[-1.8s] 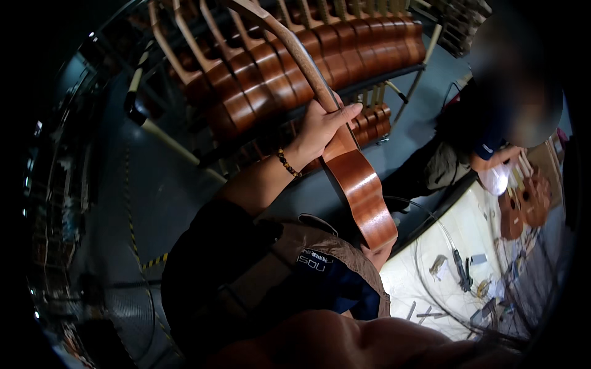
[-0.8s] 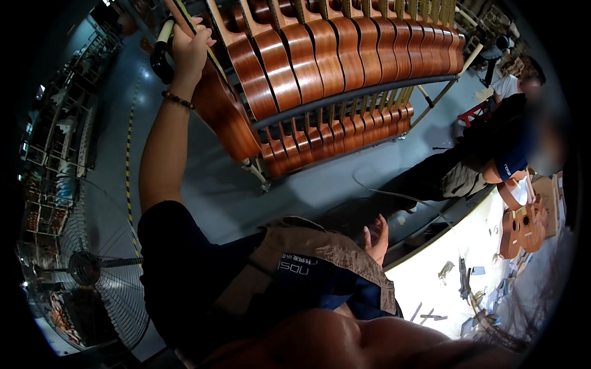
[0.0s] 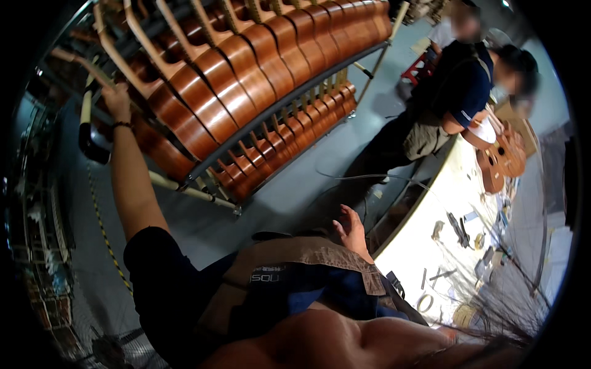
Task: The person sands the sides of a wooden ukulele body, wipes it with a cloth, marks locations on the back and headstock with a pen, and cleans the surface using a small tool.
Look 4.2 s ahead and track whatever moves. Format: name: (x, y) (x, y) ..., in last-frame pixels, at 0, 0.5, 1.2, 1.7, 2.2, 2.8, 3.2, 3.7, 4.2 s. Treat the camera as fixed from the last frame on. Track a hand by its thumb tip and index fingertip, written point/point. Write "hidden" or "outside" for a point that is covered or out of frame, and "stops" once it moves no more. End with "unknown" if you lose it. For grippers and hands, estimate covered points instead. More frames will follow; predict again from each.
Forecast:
wooden ukulele with taped fretboard: (171, 109) (171, 109) (171, 109) (171, 109) (171, 109) (171, 109) (174, 111) (254, 166) (373, 231)
left hand: (119, 85)/(112, 84) (124, 82)/(112, 85) (119, 144)/(129, 155) (125, 145)/(130, 155) (129, 143)/(110, 154) (135, 67)/(118, 68) (138, 67)/(128, 72) (207, 71)/(235, 85) (375, 244)/(382, 237)
right hand: (336, 223)/(344, 207) (336, 221)/(343, 206) (338, 221)/(343, 207) (357, 234)/(361, 218) (380, 228)/(388, 214) (374, 237)/(386, 225) (385, 244)/(397, 232) (388, 243)/(397, 232) (450, 251)/(448, 232)

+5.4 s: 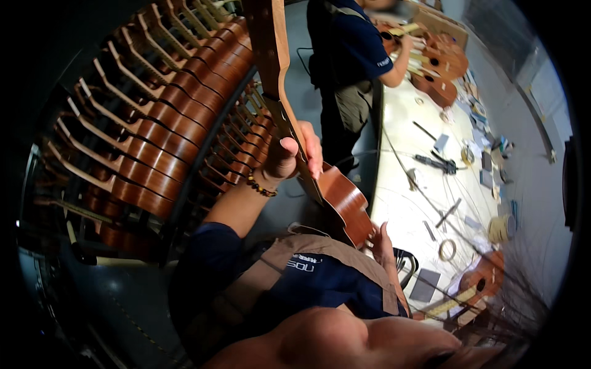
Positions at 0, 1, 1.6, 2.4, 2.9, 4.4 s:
wooden ukulele with taped fretboard: (331, 189) (368, 183) (368, 177) (389, 192) (378, 188) (384, 203)
left hand: (284, 145)/(311, 153) (297, 89)/(333, 103) (328, 134)/(376, 131) (398, 174)/(408, 162) (390, 181)/(409, 164) (385, 205)/(409, 170)
right hand: (386, 222)/(370, 223) (411, 241)/(393, 235) (391, 213)/(376, 207) (435, 245)/(424, 249) (384, 248)/(397, 207) (413, 226)/(421, 219)

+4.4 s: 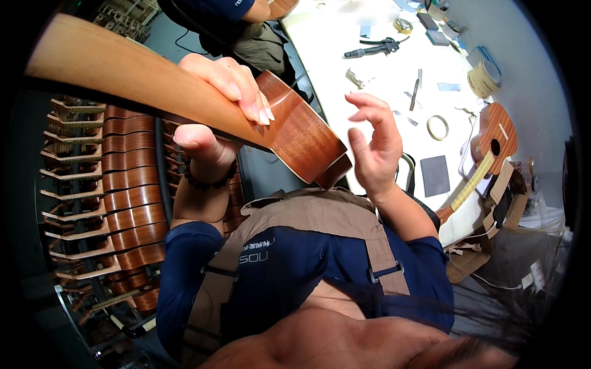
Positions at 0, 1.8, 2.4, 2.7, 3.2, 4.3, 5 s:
wooden ukulele with taped fretboard: (291, 129) (290, 130) (318, 125) (324, 122) (297, 86) (289, 110) (274, 101)
left hand: (163, 173)/(230, 90) (157, 142)/(193, 88) (239, 95)/(243, 39) (227, 86)/(259, 37) (222, 37)/(245, 33) (233, 89)/(254, 95) (214, 84)/(229, 83)
right hand: (341, 131)/(349, 118) (351, 150)/(350, 132) (334, 173)/(331, 144) (347, 163)/(356, 137) (374, 154)/(386, 135) (349, 149)/(367, 103) (355, 143)/(372, 100)

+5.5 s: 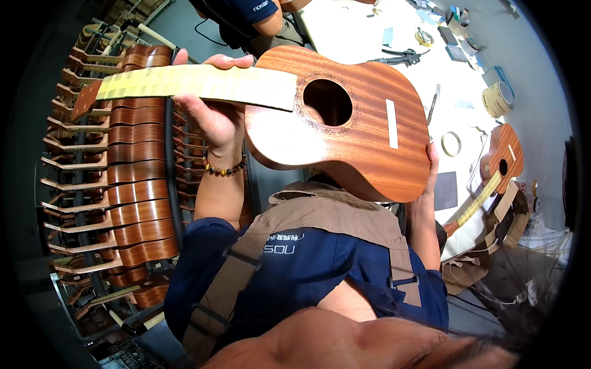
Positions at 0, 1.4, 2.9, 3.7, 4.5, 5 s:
wooden ukulele with taped fretboard: (309, 100) (296, 119) (310, 131) (274, 82) (337, 73) (359, 121)
small metal scraper blade: hidden hidden hidden hidden (450, 147) (379, 153)
left hand: (169, 101)/(189, 50) (158, 127)/(187, 80) (237, 134)/(230, 122) (281, 138)/(286, 141) (326, 122)/(325, 133) (338, 169)/(332, 175)
right hand: (431, 142)/(409, 130) (450, 166)/(438, 136) (427, 135)/(433, 97) (427, 158)/(428, 157) (443, 149)/(445, 150) (393, 178)/(397, 153)

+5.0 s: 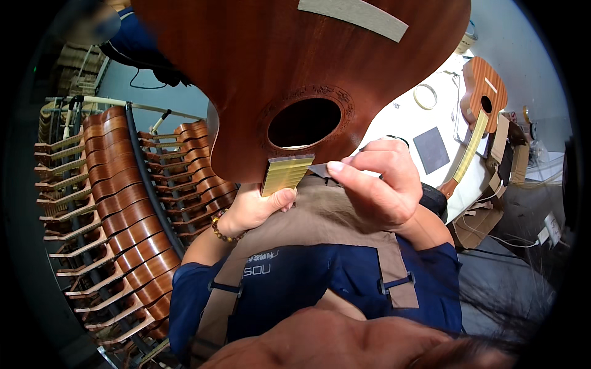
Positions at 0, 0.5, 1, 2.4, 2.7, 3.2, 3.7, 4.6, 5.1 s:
wooden ukulele with taped fretboard: (300, 129) (302, 143) (300, 141) (300, 129) (296, 139) (284, 142) (296, 145) (310, 148) (308, 143)
small metal scraper blade: (319, 170) (285, 188) (282, 183) (296, 169) (330, 170) (314, 187) (299, 189) (285, 190) (281, 185)
left hand: (292, 190)/(293, 193) (296, 212)/(296, 192) (296, 206)/(295, 194) (289, 197)/(291, 191) (269, 209)/(270, 217) (265, 213)/(272, 219) (271, 216)/(275, 214) (276, 219)/(281, 218) (277, 216)/(279, 223)
right hand: (347, 188)/(337, 166) (319, 201)/(298, 190) (319, 203)/(294, 188) (327, 188)/(311, 172) (353, 177)/(347, 165) (334, 206)/(337, 186) (326, 207)/(323, 191) (314, 207)/(311, 192) (310, 211)/(299, 188)

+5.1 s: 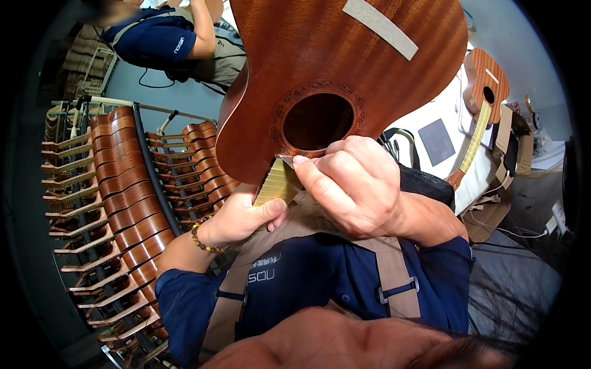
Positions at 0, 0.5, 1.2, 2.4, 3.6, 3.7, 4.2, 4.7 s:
wooden ukulele with taped fretboard: (313, 127) (312, 126) (311, 124) (307, 122) (331, 145) (332, 146) stops
small metal scraper blade: (287, 161) (287, 159) (284, 158) (284, 153) (308, 174) (309, 174) (314, 172) (315, 177)
right hand: (317, 188)/(305, 161) (315, 183)/(304, 159) (313, 181)/(299, 161) (307, 181)/(306, 155) (333, 192)/(325, 170) (333, 190)/(324, 171) (336, 189)/(329, 170) (339, 194)/(334, 178)

